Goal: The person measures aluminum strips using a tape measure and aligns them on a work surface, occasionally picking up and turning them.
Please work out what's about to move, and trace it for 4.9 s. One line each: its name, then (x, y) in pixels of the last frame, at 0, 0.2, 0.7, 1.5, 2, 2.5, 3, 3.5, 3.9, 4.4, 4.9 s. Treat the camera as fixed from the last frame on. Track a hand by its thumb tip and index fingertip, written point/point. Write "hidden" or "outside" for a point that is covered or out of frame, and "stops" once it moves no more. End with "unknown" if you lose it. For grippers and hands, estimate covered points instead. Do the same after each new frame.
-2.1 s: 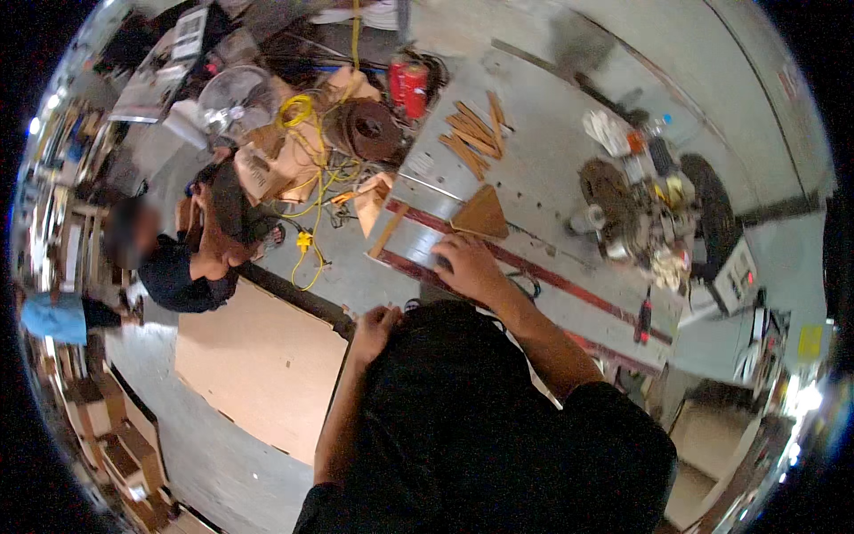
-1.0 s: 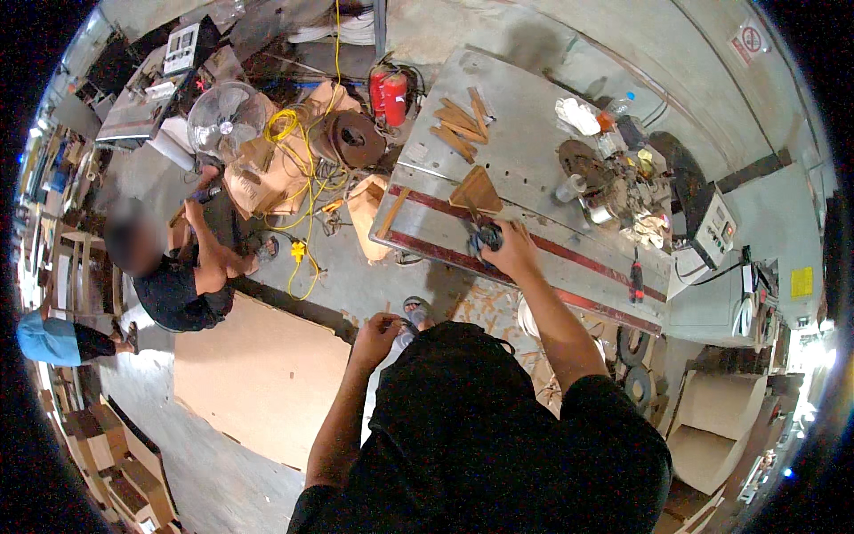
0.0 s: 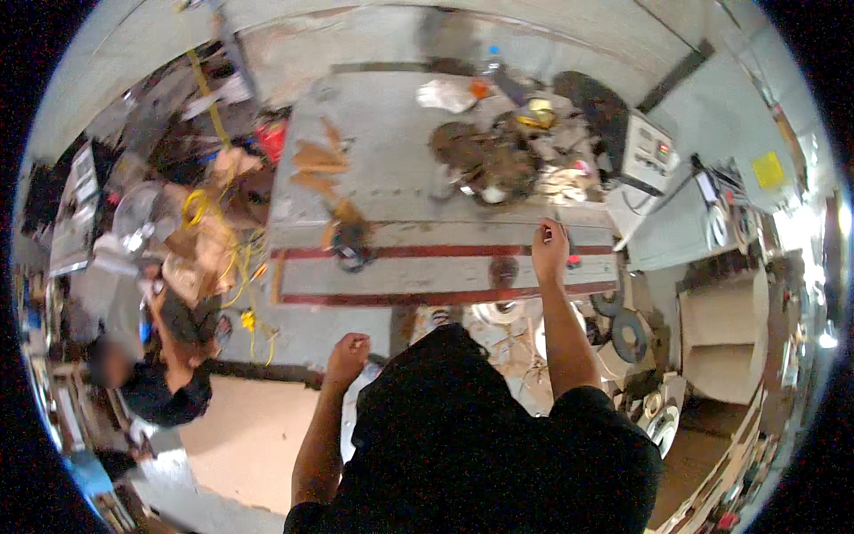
long thin gray strip: hidden hidden hidden hidden hidden hidden (439, 206) (441, 205) (435, 212) (429, 224) (409, 243)
left hand: (368, 344)/(364, 338) (400, 309)/(395, 306) (450, 289)/(443, 289) (429, 235)/(431, 241) (432, 235)/(429, 238) (435, 216)/(430, 213) (436, 216)/(432, 213) (436, 218)/(430, 217) (424, 232)/(421, 231) (403, 252)/(399, 249) (385, 270)/(381, 272)
right hand: (540, 232)/(544, 222) (616, 198)/(618, 193) (643, 161)/(648, 167) (642, 168)/(649, 165) (643, 174)/(651, 170) (642, 174)/(650, 168) (645, 174)/(648, 169) (647, 172)/(653, 171) (648, 173)/(652, 174) (647, 166)/(650, 179) (645, 165)/(649, 173)

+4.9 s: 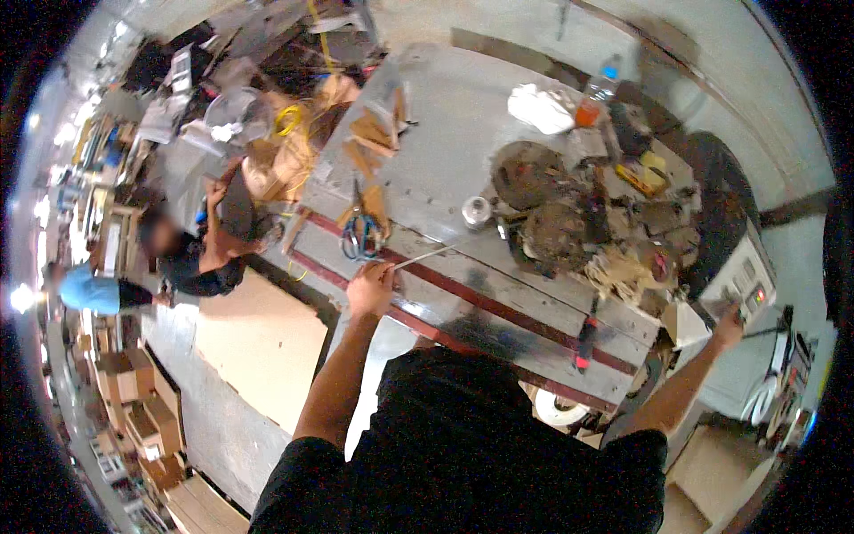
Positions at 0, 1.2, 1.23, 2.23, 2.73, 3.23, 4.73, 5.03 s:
long thin gray strip: (431, 254) (411, 276) (412, 277) (387, 294) (372, 324) (340, 354) outside (477, 75)
left hand: (393, 269)/(390, 267) (354, 300)/(355, 296) (352, 301)/(354, 297) (310, 332)/(310, 332) (297, 380)/(297, 383) (253, 400)/(255, 403) outside (434, 45)/(438, 47)
right hand: (732, 300)/(732, 308) (694, 232)/(698, 230) (694, 232)/(698, 230) (705, 242)/(711, 236) (762, 303)/(755, 287) (752, 319)/(755, 300) (715, 323)/(716, 320) (695, 345)/(696, 341)

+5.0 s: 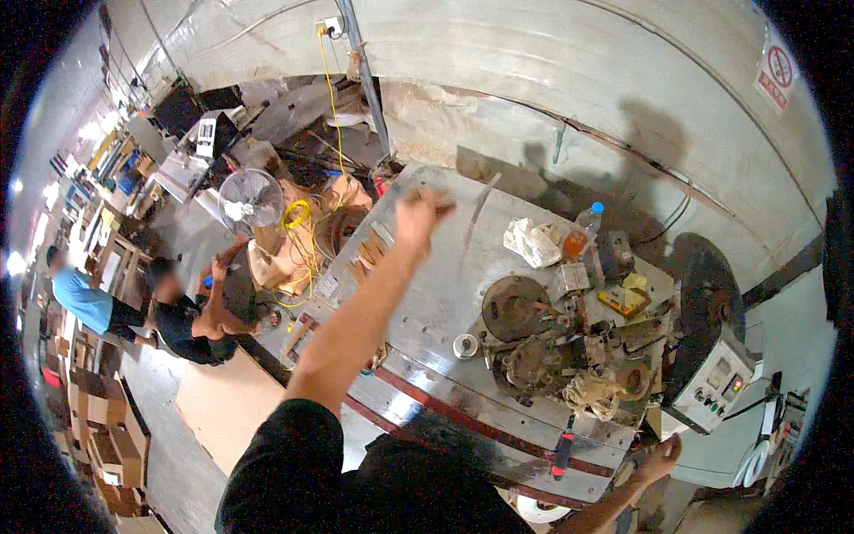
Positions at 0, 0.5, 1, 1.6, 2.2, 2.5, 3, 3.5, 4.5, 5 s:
long thin gray strip: (475, 220) (480, 237) (479, 242) (491, 247) (484, 253) stops
left hand: (439, 190)/(443, 191) (467, 308)/(468, 311) (464, 323)/(465, 323) (455, 327)/(460, 325) (423, 386)/(427, 383) (407, 392)/(408, 390) (387, 411)/(393, 416) (429, 401)/(430, 402) (458, 374)/(455, 370) (464, 369)/(460, 366)
right hand: (673, 439)/(676, 435) (662, 458)/(666, 455) (663, 453)/(665, 450) (654, 466)/(658, 461) (711, 414)/(716, 410) (714, 392)/(720, 394) (710, 400)/(718, 390) (702, 402)/(717, 394) stops

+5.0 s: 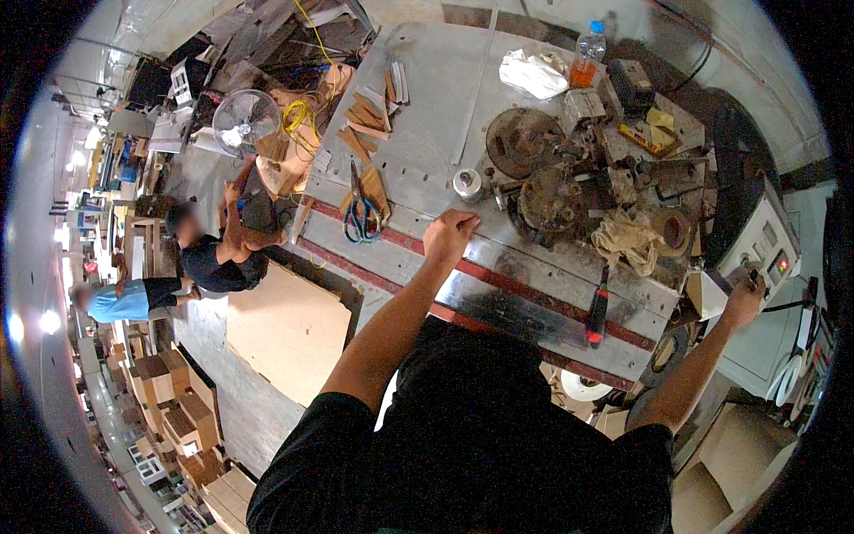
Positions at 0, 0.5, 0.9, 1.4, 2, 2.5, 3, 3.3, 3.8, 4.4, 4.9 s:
long thin gray strip: hidden (479, 205) (469, 210) (458, 218) (444, 224) (429, 233) (427, 238) (421, 242) (412, 240) (410, 239) (369, 289)
left hand: (477, 220)/(472, 217) (471, 215)/(466, 213) (447, 224)/(444, 222) (416, 235)/(413, 234) (388, 251)/(387, 248) (361, 266)/(359, 264) (351, 279)/(350, 277) (344, 289)/(342, 286) (326, 292)/(327, 291) (320, 294)/(320, 291) (295, 350)/(298, 352)
right hand: (746, 277)/(758, 274) (747, 278)/(756, 274) (746, 274)/(757, 273) (751, 269)/(757, 273) (751, 265)/(755, 255) (746, 264)/(748, 265) (765, 258)/(755, 264) (759, 274)/(757, 269) (600, 273)/(595, 279) (399, 305)/(397, 299) (383, 296)/(379, 281)

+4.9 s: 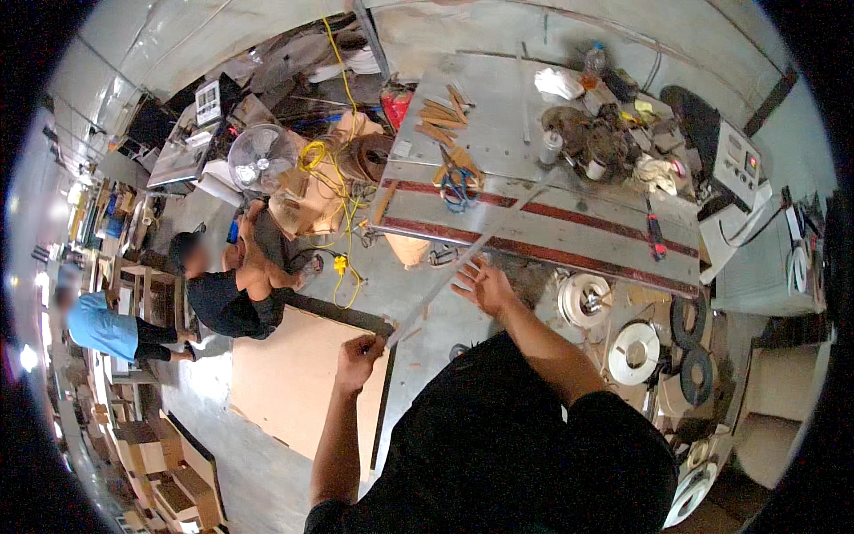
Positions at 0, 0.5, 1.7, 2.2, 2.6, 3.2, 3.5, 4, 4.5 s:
long thin gray strip: (472, 251) (449, 293) (498, 116) (506, 101) stops
left hand: (381, 343)/(382, 349) (376, 391)/(378, 394) (493, 183)/(499, 187) (510, 148)/(515, 152) (511, 156)/(515, 161) (521, 154)/(521, 162) (519, 158)/(521, 162) (506, 146)/(513, 153) (511, 134)/(518, 145)
right hand: (478, 267)/(466, 259) (500, 257)/(483, 237) (517, 163)/(502, 170) (549, 231)/(538, 233) (530, 188)/(530, 189) (537, 166)/(532, 171) (536, 168)/(530, 170) (534, 166)/(530, 169) (528, 178)/(527, 181)

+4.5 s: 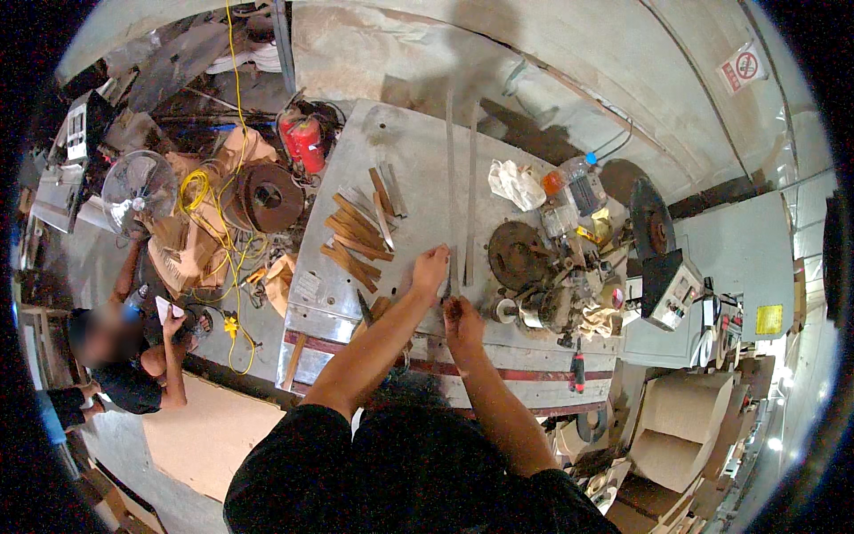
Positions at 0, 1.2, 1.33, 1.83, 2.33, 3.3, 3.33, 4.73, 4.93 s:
left hand: (445, 247)/(449, 255) (441, 212)/(441, 210) (447, 202)/(446, 201) (449, 184)/(444, 179) (446, 185)/(440, 179) (455, 152)/(452, 151) (454, 151)/(451, 150) (451, 151)/(453, 157) (455, 153)/(457, 161)
right hand: (455, 302)/(452, 302) (447, 319)/(454, 298) (454, 314)/(453, 299) (445, 315)/(453, 296) (445, 310)/(468, 296) (445, 313)/(468, 295) (445, 314)/(467, 294) (442, 321)/(453, 302) (442, 322)/(453, 303)

